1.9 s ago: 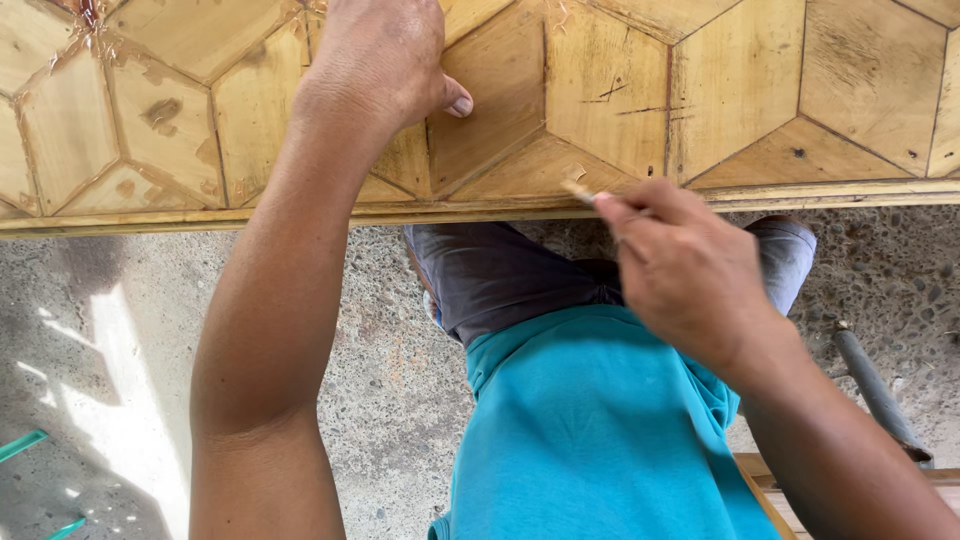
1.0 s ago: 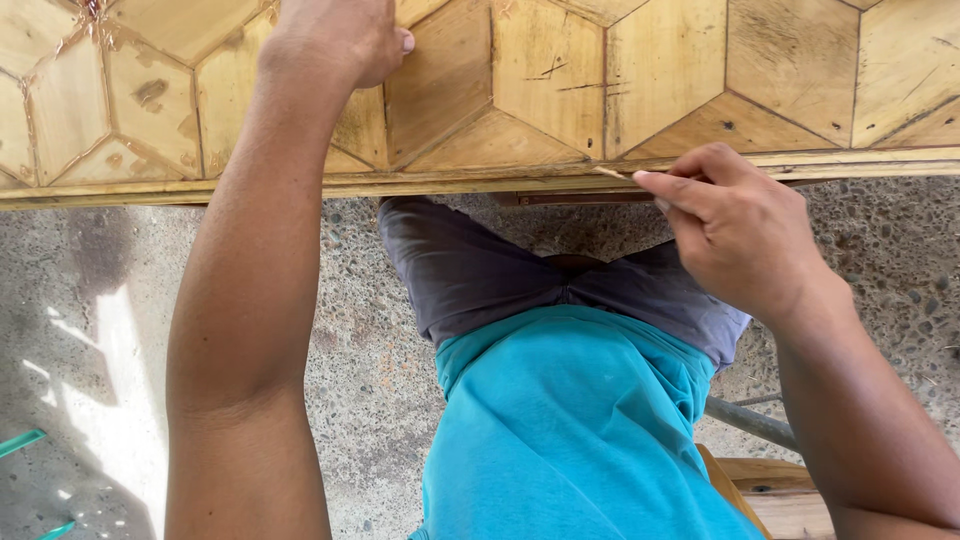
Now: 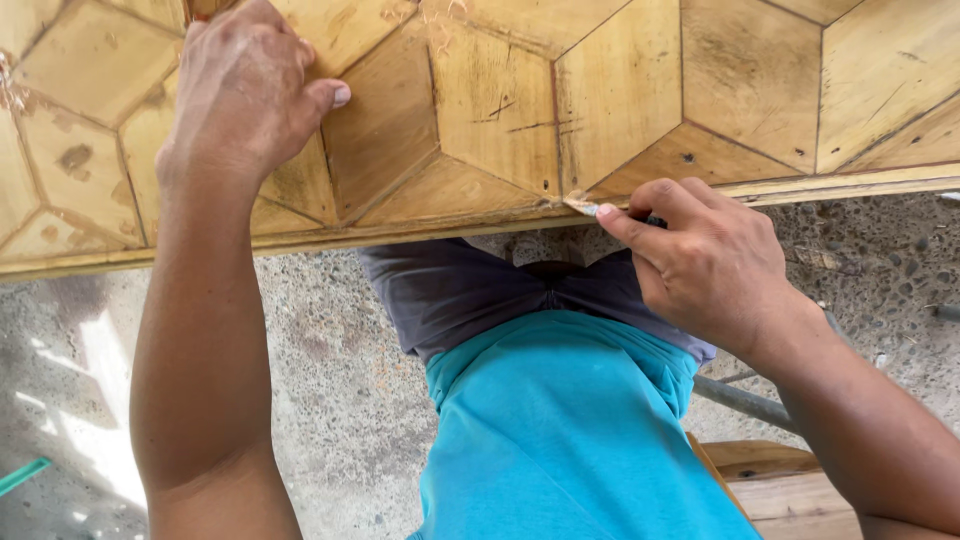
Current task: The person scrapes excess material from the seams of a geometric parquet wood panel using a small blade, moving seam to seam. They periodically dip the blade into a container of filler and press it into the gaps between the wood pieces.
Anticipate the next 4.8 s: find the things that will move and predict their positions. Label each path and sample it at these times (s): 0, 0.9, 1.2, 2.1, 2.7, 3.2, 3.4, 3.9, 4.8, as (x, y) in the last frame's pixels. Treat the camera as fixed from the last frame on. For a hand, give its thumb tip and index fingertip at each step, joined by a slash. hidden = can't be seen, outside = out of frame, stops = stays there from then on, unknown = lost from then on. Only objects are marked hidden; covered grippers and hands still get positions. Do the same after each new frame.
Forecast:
thin dark metal blade: (591, 210) outside outside outside (583, 101) (585, 175) (585, 191) (576, 165) (607, 141)
left hand: (349, 95)/(312, 75) (350, 93)/(310, 83) (344, 114)/(293, 79) (357, 116)/(299, 85) (360, 115)/(298, 87) (363, 110)/(300, 86) (360, 111)/(297, 90) (367, 117)/(310, 80) (368, 116)/(303, 91)
right hand: (645, 238)/(612, 220) (934, 13)/outside outside (854, 13)/(821, 0) (636, 122)/(596, 114) (639, 173)/(608, 177) (641, 199)/(608, 199) (640, 165)/(603, 173) (668, 142)/(622, 146)

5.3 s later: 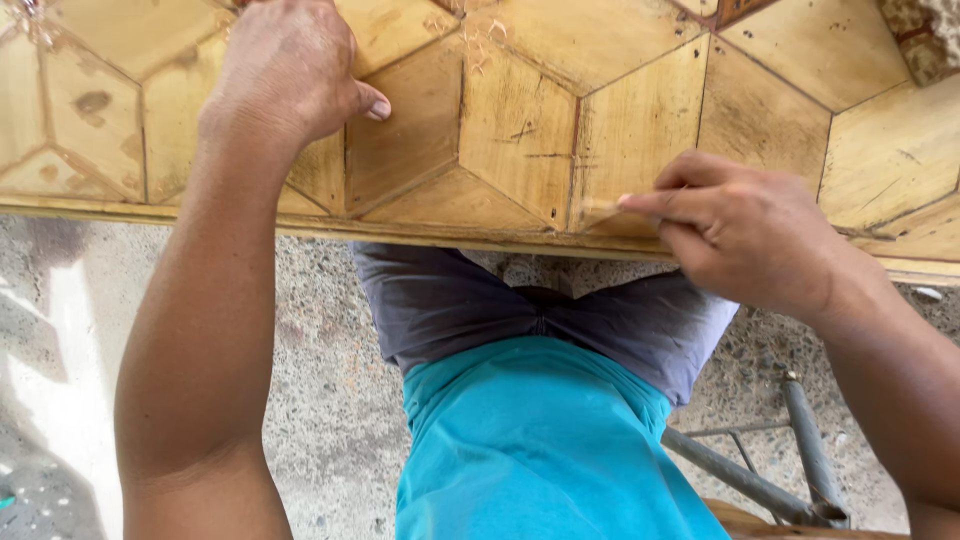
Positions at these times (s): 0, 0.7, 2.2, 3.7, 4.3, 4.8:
thin dark metal blade: (607, 206) (596, 129) (595, 154) (618, 147) (605, 175) (616, 134)
right hand: (659, 215)/(618, 205) (646, 148)/(608, 130) (655, 165)/(617, 165) (662, 172)/(620, 154) (658, 187)/(621, 172) (653, 165)/(620, 157)

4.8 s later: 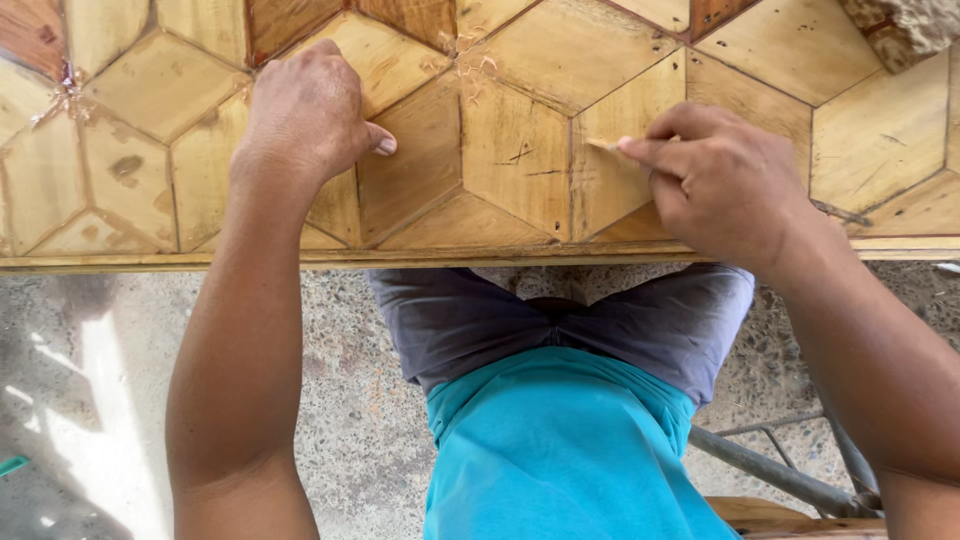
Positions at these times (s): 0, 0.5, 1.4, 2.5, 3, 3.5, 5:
thin dark metal blade: (609, 145) (714, 98) outside (514, 185) (518, 191) (529, 190) (575, 178)
left hand: (395, 155)/(345, 119) (396, 151)/(350, 106) (389, 146)/(344, 113) (414, 161)/(373, 125) (414, 160)/(372, 125) (412, 157)/(368, 123) (409, 159)/(362, 128)
right hand: (648, 172)/(616, 167) (869, 85)/(847, 73) outside (521, 223)/(520, 206) (530, 229)/(525, 211) (546, 217)/(537, 200) (585, 221)/(574, 195)

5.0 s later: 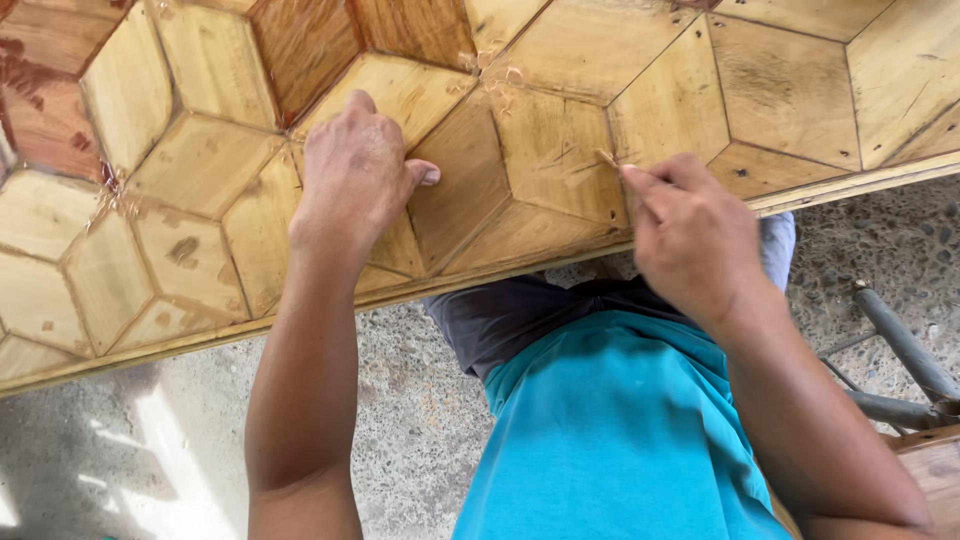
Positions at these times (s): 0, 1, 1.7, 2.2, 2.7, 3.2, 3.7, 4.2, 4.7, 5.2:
thin dark metal blade: (614, 162) (790, 146) (659, 174) (914, 41) (717, 218) (708, 231) (718, 203) (749, 224) (752, 227) (675, 218)
left hand: (440, 180)/(388, 160) (461, 267)/(431, 230) (408, 210)/(426, 178) (426, 204)/(431, 186) (438, 200)/(422, 200) (437, 199)/(423, 196) (440, 201)/(430, 200) (477, 208)/(473, 170) (574, 362)/(575, 344) (586, 347)/(590, 324)
right hand: (634, 202)/(615, 178) (816, 165)/(805, 141) (707, 179)/(677, 170) (924, 62)/(910, 28) (723, 258)/(726, 224) (708, 285)/(714, 245) (717, 260)/(725, 224) (743, 264)/(747, 240) (743, 266)/(754, 231) (729, 246)/(695, 226)

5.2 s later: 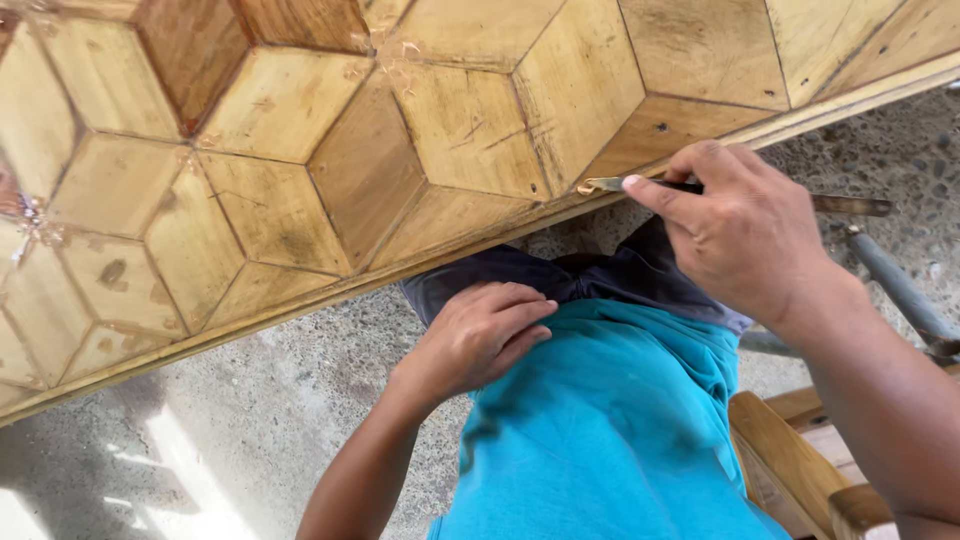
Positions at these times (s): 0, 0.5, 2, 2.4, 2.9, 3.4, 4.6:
thin dark metal blade: (612, 185) (633, 167) (638, 175) (651, 172) (666, 184) (640, 189) (681, 188)
left hand: (540, 328)/(543, 304) (485, 36)/outside (469, 77)/(404, 21) (466, 76)/outside (459, 88)/(391, 41) (465, 86)/(400, 19) (472, 81)/(415, 17)
right hand: (670, 208)/(633, 191) (678, 190)/(650, 167) (689, 188)/(656, 190) (708, 186)/(671, 187) (703, 218)/(676, 193) (645, 240)/(641, 203) (674, 233)/(669, 207)

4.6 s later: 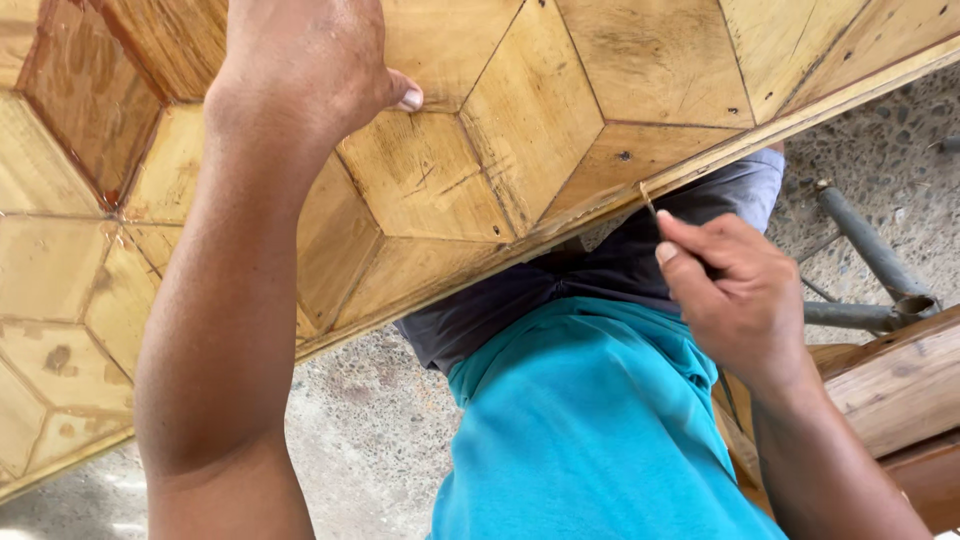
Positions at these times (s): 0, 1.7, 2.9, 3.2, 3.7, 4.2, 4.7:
thin dark metal blade: (650, 206) hidden (661, 169) (655, 174) (682, 165) (715, 138) (735, 135)
left hand: (419, 104)/(346, 39) (392, 112)/(324, 63) (400, 102)/(325, 23) (393, 108)/(317, 45) (391, 114)/(316, 75) (380, 116)/(302, 78) (383, 117)/(302, 86)

